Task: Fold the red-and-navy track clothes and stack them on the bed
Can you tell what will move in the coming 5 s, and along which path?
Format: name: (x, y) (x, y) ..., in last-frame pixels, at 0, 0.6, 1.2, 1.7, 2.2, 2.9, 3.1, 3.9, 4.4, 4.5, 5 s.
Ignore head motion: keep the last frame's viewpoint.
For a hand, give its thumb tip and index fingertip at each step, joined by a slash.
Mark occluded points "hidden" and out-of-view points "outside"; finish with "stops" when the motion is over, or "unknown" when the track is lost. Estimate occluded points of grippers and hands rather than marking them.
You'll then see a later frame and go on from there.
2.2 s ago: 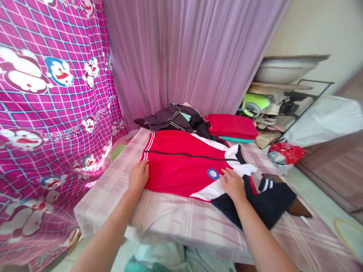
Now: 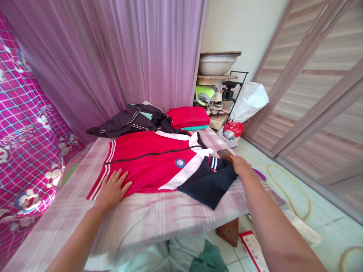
smartphone in brown case: (231, 159) (240, 157) (242, 157) (242, 156) (242, 157) (243, 157) (243, 157) (240, 158) (233, 159) (233, 159) (236, 162)
right hand: (230, 161)/(227, 156) (241, 151)/(238, 156) (244, 149)/(240, 154) (245, 149)/(241, 154) (245, 149)/(240, 154) (246, 150)/(241, 153) (246, 150)/(240, 154) (243, 150)/(239, 153) (230, 159)/(227, 159) (230, 159)/(227, 159) (207, 151)/(211, 149)

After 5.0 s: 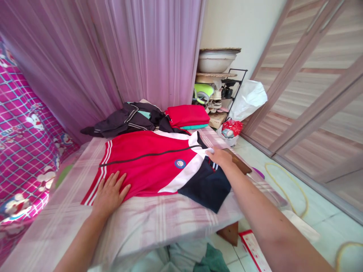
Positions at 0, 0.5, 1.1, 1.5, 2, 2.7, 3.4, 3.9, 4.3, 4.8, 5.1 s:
left hand: (128, 186)/(126, 174) (115, 186)/(112, 177) (94, 191)/(92, 188) (89, 194)/(86, 189) (106, 183)/(105, 176) (133, 181)/(129, 169) stops
right hand: (208, 151)/(212, 150) (205, 156)/(204, 149) (178, 191)/(174, 187) (177, 196)/(178, 200) (168, 185)/(167, 187) (187, 162)/(188, 155) (202, 148)/(204, 147) (194, 144)/(192, 141) (188, 142)/(191, 138) (196, 140)/(194, 139) (209, 153)/(208, 155)

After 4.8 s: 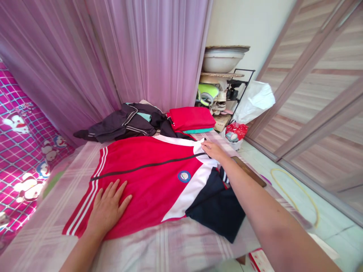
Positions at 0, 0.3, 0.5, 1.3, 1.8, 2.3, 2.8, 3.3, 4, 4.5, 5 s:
red-and-navy track jacket: (156, 176) (158, 175) (159, 175) (157, 180) (159, 176) (160, 177) (161, 177) (158, 174) (160, 167) stops
left hand: (128, 196)/(125, 182) (129, 195)/(125, 180) (129, 194)/(125, 180) (130, 194)/(126, 180) (130, 194)/(127, 181) (130, 194)/(127, 180) (123, 199)/(124, 189) (105, 223)/(111, 211) (111, 184)/(106, 183) unknown
right hand: (201, 146)/(198, 145) (217, 163)/(215, 165) (227, 169)/(224, 170) (214, 147)/(211, 148) (206, 170)/(207, 174) (218, 183)/(217, 186) (197, 157)/(196, 158) (206, 132)/(204, 129) (206, 166)/(208, 165) (212, 170)/(212, 173) (214, 168)/(215, 167)

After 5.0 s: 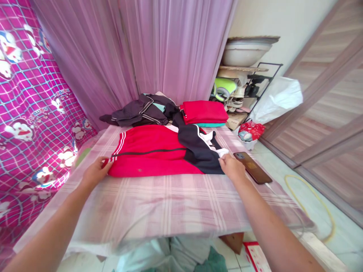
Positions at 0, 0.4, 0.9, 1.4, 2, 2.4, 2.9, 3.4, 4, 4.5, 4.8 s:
left hand: (113, 162)/(109, 160) (114, 162)/(115, 162) (115, 163)/(116, 164) (114, 163)/(114, 163) (111, 162)/(109, 158) (114, 163)/(113, 161) (114, 161)/(112, 158) (141, 174)/(142, 164) (137, 174)/(140, 171) (112, 167)/(113, 162) (112, 165)/(108, 168)
right hand: (221, 159)/(221, 160) (189, 138)/(191, 134) (184, 130)/(186, 130) (195, 130)/(193, 126) (222, 155)/(221, 150) (225, 165)/(222, 155) (202, 168)/(202, 159) (205, 166)/(204, 158) stops

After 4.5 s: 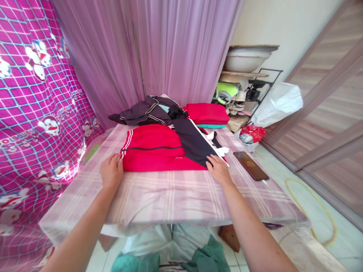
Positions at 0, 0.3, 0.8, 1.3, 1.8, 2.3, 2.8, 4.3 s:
left hand: (121, 159)/(122, 155) (120, 158)/(116, 161) (127, 158)/(121, 162) (122, 151)/(117, 155) (118, 155)/(114, 150) (148, 163)/(148, 155) (149, 163)/(148, 154) (117, 159)/(115, 164)
right hand: (208, 161)/(206, 157) (208, 161)/(205, 157) (208, 161)/(206, 157) (208, 161)/(206, 157) (207, 161)/(206, 156) (207, 161)/(205, 156) (211, 144)/(210, 146) (187, 158)/(187, 153)

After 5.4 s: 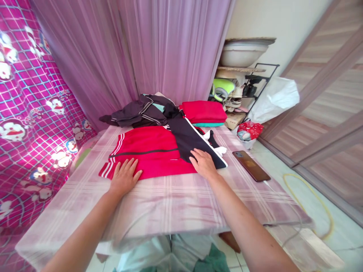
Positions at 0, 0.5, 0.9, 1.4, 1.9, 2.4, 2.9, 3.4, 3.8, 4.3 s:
left hand: (140, 171)/(138, 160) (140, 169)/(137, 162) (175, 148)/(175, 145) (191, 130)/(194, 131) (163, 120)/(163, 122) (140, 127)/(141, 127) (128, 160)/(133, 161) (128, 169)/(134, 170) (131, 165)/(135, 164) (144, 163)/(143, 155)
right hand: (191, 158)/(190, 152) (201, 158)/(200, 153) (201, 158)/(200, 152) (201, 158)/(200, 151) (201, 157)/(200, 152) (211, 156)/(210, 149) (216, 160)/(209, 158) (217, 163)/(210, 162) (217, 160)/(209, 156) (157, 156)/(159, 149)

